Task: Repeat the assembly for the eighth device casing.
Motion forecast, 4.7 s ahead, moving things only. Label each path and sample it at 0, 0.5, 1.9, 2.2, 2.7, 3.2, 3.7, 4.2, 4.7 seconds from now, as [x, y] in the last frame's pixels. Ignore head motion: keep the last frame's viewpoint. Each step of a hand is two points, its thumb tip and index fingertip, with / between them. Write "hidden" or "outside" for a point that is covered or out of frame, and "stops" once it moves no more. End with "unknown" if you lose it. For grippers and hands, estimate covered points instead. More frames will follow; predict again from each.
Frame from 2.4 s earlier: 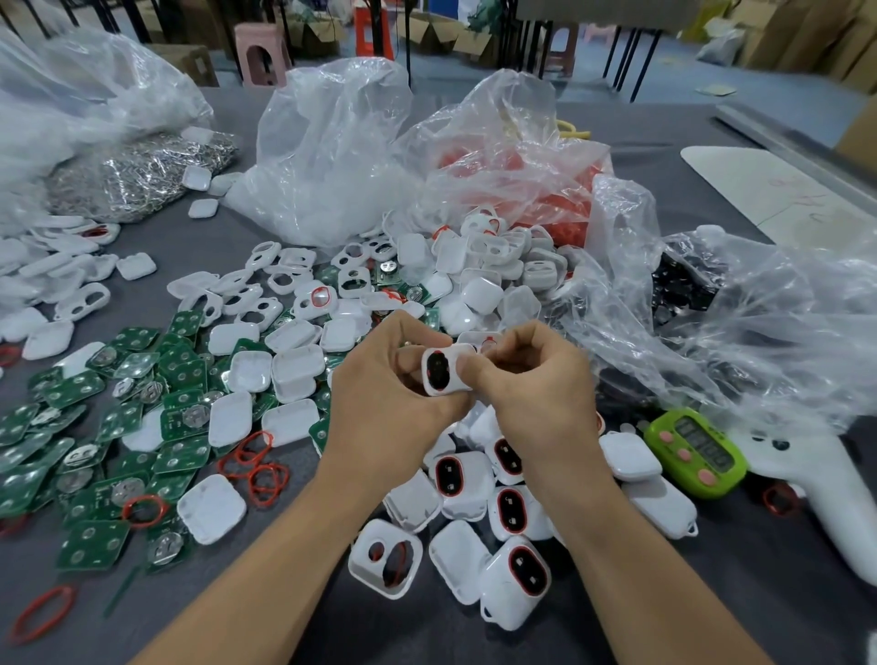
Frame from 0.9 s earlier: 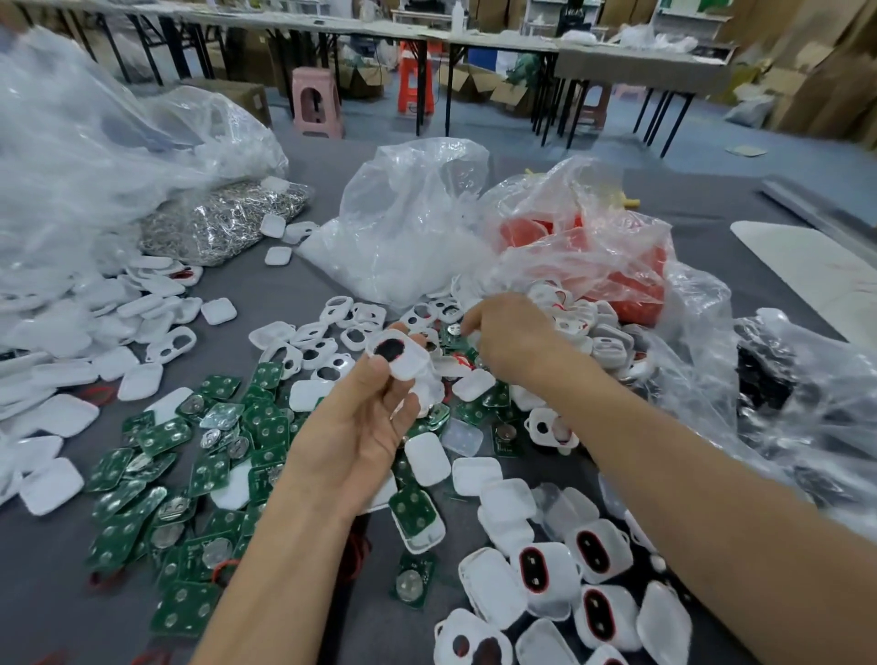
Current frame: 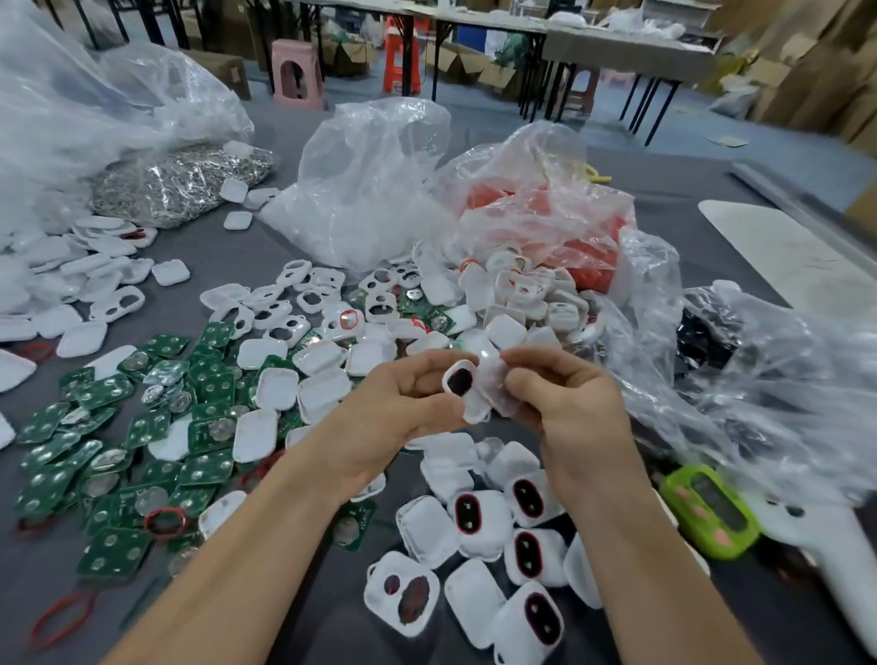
white front casing with black button: [465, 389] [478, 402] [462, 386] [462, 387] [466, 387] [422, 354] [409, 344] [465, 395] [477, 414]
translucent silicone insert: [496, 383] [476, 394] [461, 385] [461, 387] [465, 387] [422, 354] [408, 344] [465, 392] [479, 398]
green circuit board with coin battery: hidden hidden hidden hidden hidden hidden [444, 301] [532, 390] [495, 400]
left hand: [464, 407]/[476, 363] [475, 421]/[484, 373] [467, 425]/[455, 371] [469, 424]/[457, 372] [466, 423]/[464, 371] [427, 387]/[426, 337] [414, 372]/[415, 326] [460, 381]/[497, 374] [472, 394]/[505, 381]
right hand: [501, 379]/[498, 361] [482, 375]/[484, 367] [478, 379]/[482, 386] [474, 380]/[479, 386] [473, 372]/[489, 376] [471, 320]/[456, 323] [453, 310]/[452, 304] [528, 374]/[532, 360] [505, 392]/[514, 391]

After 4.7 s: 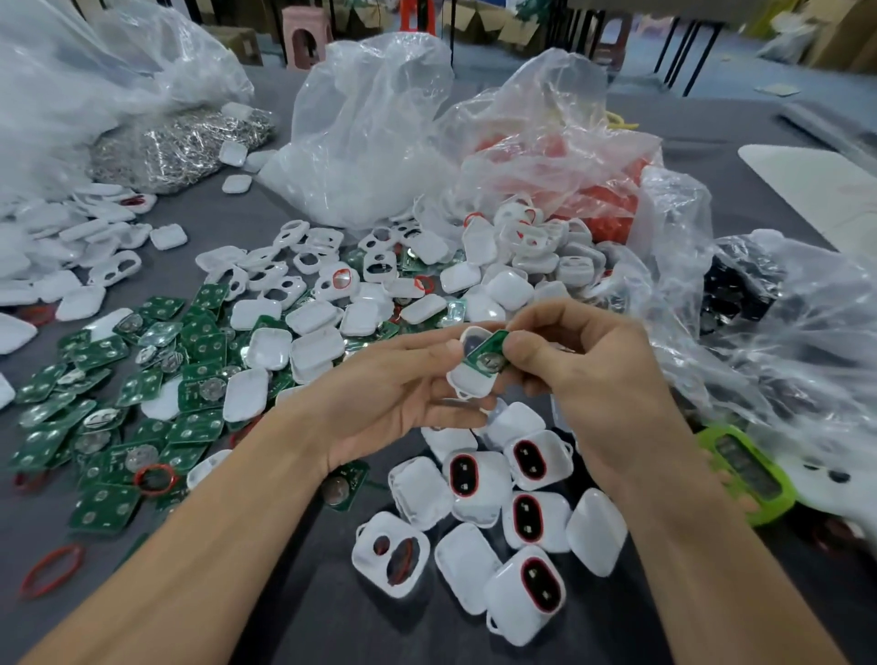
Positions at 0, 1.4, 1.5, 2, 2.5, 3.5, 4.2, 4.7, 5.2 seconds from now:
white front casing with black button: [473, 370] [425, 310] [425, 312] [424, 318] [412, 323] [418, 317] [409, 317] [410, 326] [408, 329]
translucent silicone insert: [474, 352] [425, 307] [425, 309] [424, 315] [412, 320] [418, 314] [409, 314] [410, 323] [408, 326]
green circuit board with coin battery: [489, 352] hidden hidden hidden hidden [515, 359] hidden hidden hidden
left hand: [465, 347]/[504, 334] [409, 295]/[454, 282] [409, 298]/[455, 284] [410, 302]/[453, 292] [398, 310]/[441, 307] [401, 304]/[444, 299] [394, 304]/[437, 300] [397, 312]/[444, 301] [392, 314]/[438, 303]
right hand: [502, 344]/[509, 341] [508, 396]/[481, 392] [504, 394]/[480, 386] [506, 397]/[488, 381] [519, 393]/[494, 384] [517, 363]/[509, 356] [530, 388]/[489, 389] [528, 409]/[494, 404] [520, 408]/[506, 416]

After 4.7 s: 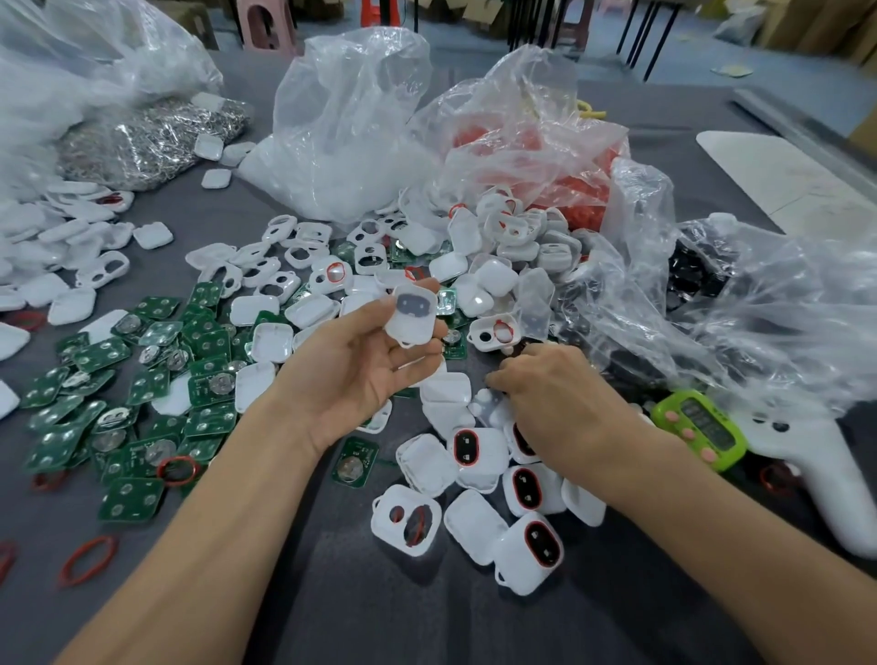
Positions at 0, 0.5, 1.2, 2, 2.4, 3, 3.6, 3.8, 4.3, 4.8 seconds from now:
white front casing with black button: [411, 315] [409, 318] [389, 296] [439, 325] [458, 343] [453, 321] [438, 299] [440, 299] [446, 311] [460, 334]
translucent silicone insert: [411, 313] [409, 315] [389, 294] [440, 321] [445, 319] [452, 317] [438, 296] [438, 297] [446, 307] [459, 328]
green circuit board with coin battery: hidden hidden [441, 302] [477, 309] [465, 330] [485, 316] [486, 331] [478, 326] [494, 309] [481, 317]
left hand: [399, 303]/[440, 291] [395, 305]/[436, 293] [376, 285]/[417, 276] [433, 307]/[461, 297] [452, 315]/[484, 323] [446, 315]/[468, 289] [424, 296]/[451, 273] [424, 296]/[451, 273] [430, 305]/[458, 286] [444, 316]/[482, 309]
right hand: [519, 385]/[486, 383] [511, 384]/[499, 393] [451, 304]/[455, 311] [485, 305]/[481, 285] [471, 313]/[464, 303] [495, 306]/[502, 289] [499, 342]/[492, 331] [483, 334]/[482, 308] [499, 291]/[493, 291] [487, 302]/[486, 300]

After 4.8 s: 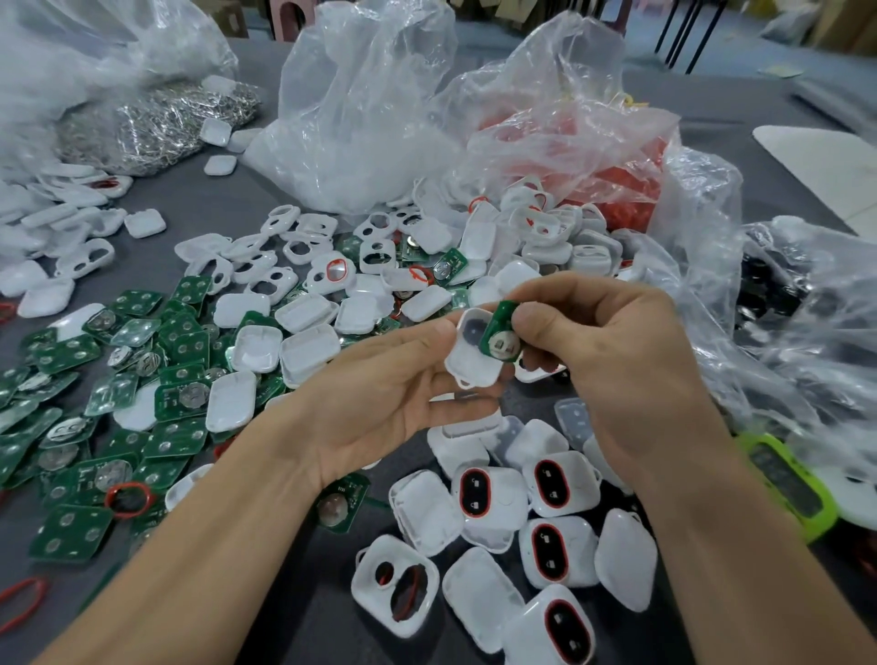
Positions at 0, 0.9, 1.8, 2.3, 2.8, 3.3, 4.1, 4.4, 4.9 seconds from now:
white front casing with black button: [474, 351] [477, 355] [480, 352] [480, 352] [479, 356] [478, 357] [469, 368] [466, 368] [464, 356]
green circuit board with coin battery: [502, 333] [477, 348] [479, 348] [479, 347] [478, 351] [478, 352] [469, 362] [466, 362] [464, 349]
left hand: [456, 329]/[503, 322] [460, 332]/[503, 320] [475, 350]/[505, 321] [475, 376]/[505, 321] [480, 367]/[504, 330] [478, 369]/[502, 334] [459, 366]/[495, 344] [459, 363]/[492, 342] [457, 354]/[488, 337]
right hand: [509, 314]/[509, 313] [482, 332]/[477, 309] [486, 327]/[491, 301] [495, 322]/[492, 303] [489, 325]/[488, 320] [491, 329]/[493, 327] [480, 338]/[481, 337] [476, 339]/[478, 338] [468, 352]/[476, 339]

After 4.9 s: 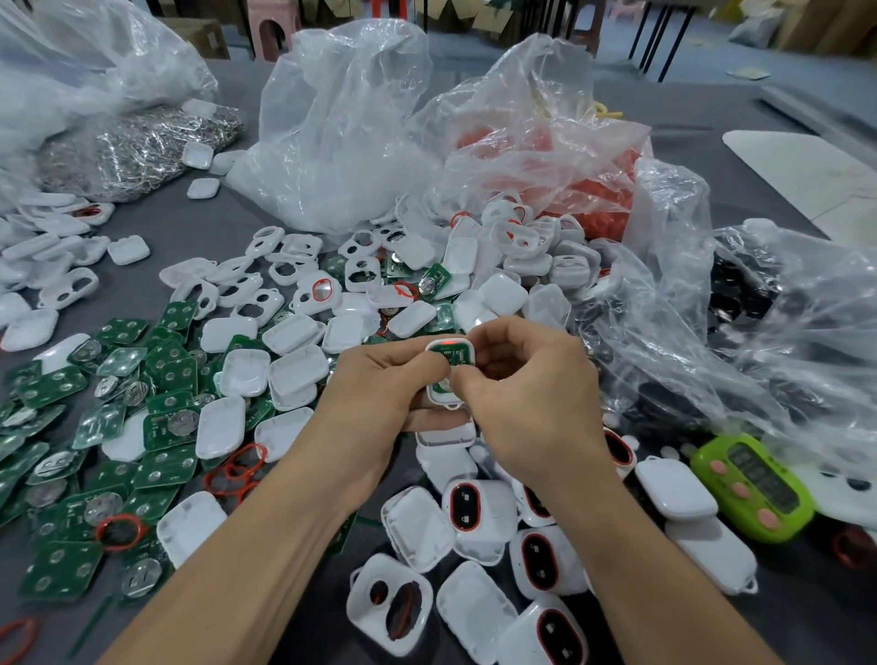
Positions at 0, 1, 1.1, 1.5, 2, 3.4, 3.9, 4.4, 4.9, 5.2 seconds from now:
white front casing with black button: [449, 372] [439, 358] [439, 361] [440, 360] [431, 353] [432, 359] [442, 356] [431, 365] [453, 374] [464, 377]
green circuit board with coin battery: [449, 365] [439, 355] [439, 357] [440, 357] [431, 352] [430, 356] hidden hidden hidden hidden
white back cover: hidden [497, 332] [500, 348] [519, 386] [487, 373] [457, 350] [453, 353] [434, 360] [453, 371] [464, 374]
left hand: [443, 369]/[472, 351] [431, 356]/[455, 335] [431, 358]/[455, 337] [417, 343]/[440, 340] [411, 337]/[445, 337] [411, 340]/[454, 329] [433, 346]/[464, 329] [419, 345]/[456, 327] [435, 348]/[471, 331] [460, 353]/[483, 328]
right hand: [453, 367]/[460, 355] [503, 370]/[491, 305] [503, 384]/[494, 317] [570, 392]/[490, 353] [450, 363]/[498, 364] [437, 358]/[465, 333] [433, 353]/[451, 349] [446, 362]/[448, 331] [461, 364]/[462, 344] [470, 363]/[474, 349]

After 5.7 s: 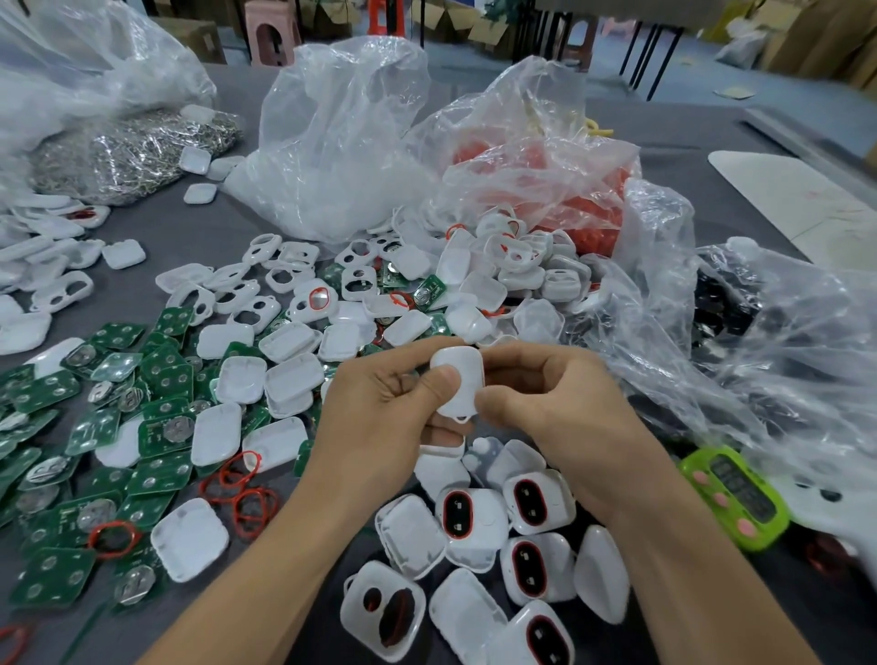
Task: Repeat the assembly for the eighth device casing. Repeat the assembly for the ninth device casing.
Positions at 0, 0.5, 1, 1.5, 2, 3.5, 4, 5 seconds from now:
white front casing with black button: [456, 384] [457, 378] [454, 356] [477, 382] [453, 390] [555, 481] [552, 528] [552, 528]
white back cover: [456, 381] [457, 375] [451, 355] hidden hidden [555, 481] [552, 528] [552, 528]
left hand: [454, 365]/[475, 336] [457, 384]/[474, 337] [470, 395]/[469, 322] [462, 378]/[490, 347] [460, 374]/[476, 350] [445, 359]/[457, 354] [518, 485]/[527, 458] [386, 361]/[414, 343]
right hand: [473, 402]/[456, 368] [474, 400]/[468, 359] [436, 381]/[427, 357] [468, 365]/[450, 381] [458, 407]/[419, 376] [613, 513]/[532, 448] [630, 534]/[572, 455] [493, 337]/[460, 326]

